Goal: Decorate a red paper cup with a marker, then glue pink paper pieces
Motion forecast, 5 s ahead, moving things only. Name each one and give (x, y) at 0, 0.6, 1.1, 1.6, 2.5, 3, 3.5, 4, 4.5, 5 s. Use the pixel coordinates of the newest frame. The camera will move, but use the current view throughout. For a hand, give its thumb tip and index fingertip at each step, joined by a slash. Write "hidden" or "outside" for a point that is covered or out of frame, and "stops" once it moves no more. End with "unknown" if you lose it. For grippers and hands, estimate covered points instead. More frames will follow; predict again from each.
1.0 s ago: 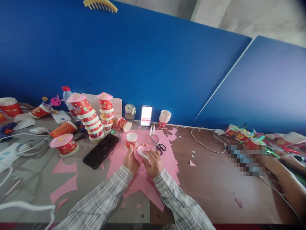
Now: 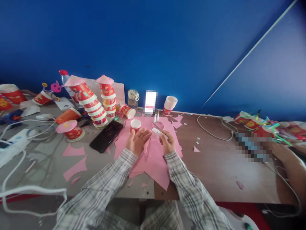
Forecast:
short red paper cup: (136, 127) (136, 127) (136, 127) (136, 127) (136, 127) (136, 127) (135, 128) (145, 136) (150, 144) (149, 142)
pink paper circle: (147, 147) (147, 147) (147, 147) (146, 150) (142, 142) (149, 139) (149, 141) (159, 134) (154, 135) (155, 137)
white glue stick: (154, 136) (162, 130) (159, 131) (160, 130) (157, 132) stops
left hand: (133, 129)/(145, 129) (147, 134)/(148, 132) (141, 148)/(140, 144) (141, 145)/(140, 145) (139, 135)/(137, 138) (128, 125)/(128, 126) (139, 133)/(134, 121) (145, 140)/(145, 129) (150, 146)/(151, 134) (151, 147)/(149, 131)

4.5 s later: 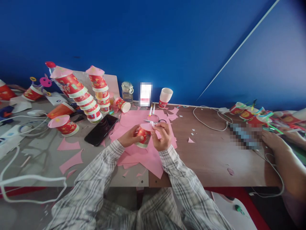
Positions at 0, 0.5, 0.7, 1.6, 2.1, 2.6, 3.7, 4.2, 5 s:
short red paper cup: (143, 136) (143, 134) (143, 133) (143, 135) (143, 129) (133, 122) stops
pink paper circle: (147, 127) (148, 129) (148, 129) (149, 129) (153, 135) (151, 139) (150, 136) (149, 140) (149, 141)
white glue stick: (152, 123) (152, 123) (152, 123) (152, 123) (152, 123) (152, 123) (152, 123) (152, 123) (157, 131)
left hand: (144, 138)/(145, 127) (144, 139)/(143, 124) (146, 141)/(143, 123) (148, 141)/(143, 121) (146, 138)/(140, 119) (134, 127)/(129, 114) (143, 140)/(148, 139) (143, 138)/(147, 140) (146, 139)/(148, 133)
right hand: (154, 132)/(153, 128) (156, 136)/(156, 125) (151, 135)/(150, 123) (149, 132)/(150, 123) (155, 132)/(156, 120) (154, 130)/(157, 127) unknown

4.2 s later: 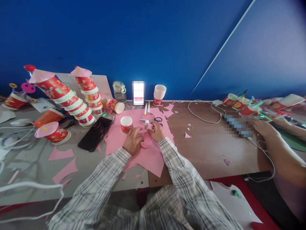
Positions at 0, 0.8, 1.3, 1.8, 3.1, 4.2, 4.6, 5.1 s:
white glue stick: (147, 124) (153, 130) (150, 133) (148, 137) (152, 135) (148, 139) (151, 136) (152, 135)
left hand: (139, 139)/(143, 140) (142, 139)/(144, 132) (140, 137)/(144, 134) (140, 138)/(144, 131) (143, 139)/(142, 130) stops
right hand: (148, 129)/(149, 123) (152, 130)/(153, 124) (147, 134)/(148, 133) (144, 139)/(146, 136) (149, 136)/(150, 134) (144, 141)/(145, 139) (147, 138)/(149, 137) (148, 137)/(150, 136)

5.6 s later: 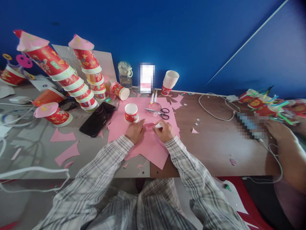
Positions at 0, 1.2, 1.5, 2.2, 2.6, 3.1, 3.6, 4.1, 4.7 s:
white glue stick: (158, 126) (156, 127) (158, 124) (157, 126) (152, 129) (158, 124) (153, 129) (158, 125) (157, 125)
right hand: (154, 128)/(156, 126) (151, 128)/(153, 127) (153, 125)/(156, 123) (152, 128)/(154, 126) (147, 129)/(149, 128) (153, 126)/(156, 125) (148, 129)/(150, 128) (153, 126)/(156, 125) (153, 126)/(156, 124)

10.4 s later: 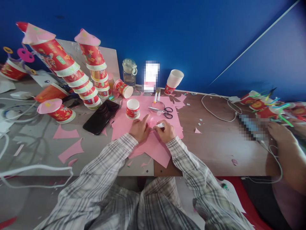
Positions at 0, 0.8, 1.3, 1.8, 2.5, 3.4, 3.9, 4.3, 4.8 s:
pink paper circle: (152, 123) (151, 124) (151, 123) (153, 129) (153, 127) stops
white glue stick: (160, 125) (162, 124) (164, 123) (162, 126) (162, 126) (160, 128) (167, 125) (163, 127) (163, 125)
right hand: (155, 127)/(157, 126) (156, 125)/(159, 123) (160, 123)/(162, 122) (159, 126)/(160, 125) (159, 127)/(160, 127) (155, 129)/(157, 128) (164, 125)/(165, 125) (158, 127)/(160, 127) (160, 125)/(162, 124)

